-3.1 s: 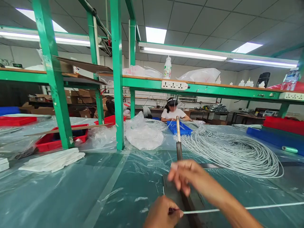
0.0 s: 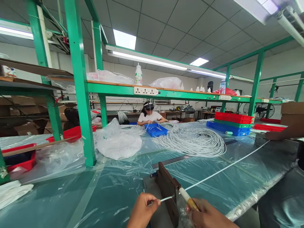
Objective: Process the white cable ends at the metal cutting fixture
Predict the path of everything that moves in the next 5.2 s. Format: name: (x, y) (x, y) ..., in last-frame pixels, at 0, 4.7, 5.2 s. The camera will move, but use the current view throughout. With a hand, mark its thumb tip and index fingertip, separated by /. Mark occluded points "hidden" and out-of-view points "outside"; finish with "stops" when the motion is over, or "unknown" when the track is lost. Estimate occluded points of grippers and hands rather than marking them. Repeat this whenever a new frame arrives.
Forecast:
metal cutter lever with wooden handle: (180, 188) (155, 146) (155, 146)
white cable: (197, 184) (192, 177) (154, 192)
right hand: (185, 211)/(190, 213) (212, 135)/(213, 134) (124, 194)/(109, 221)

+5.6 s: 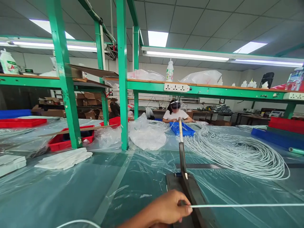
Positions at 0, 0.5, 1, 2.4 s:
metal cutter lever with wooden handle: (181, 143) (181, 143) (186, 141) (211, 201)
white cable: (209, 206) (209, 205) (211, 205) (227, 203)
left hand: (190, 205)/(191, 207) (185, 208)/(186, 212) (184, 207)/(186, 211) (185, 202)/(186, 210)
right hand: (155, 195)/(168, 212) (185, 126)/(184, 129) (193, 121)/(185, 126) outside

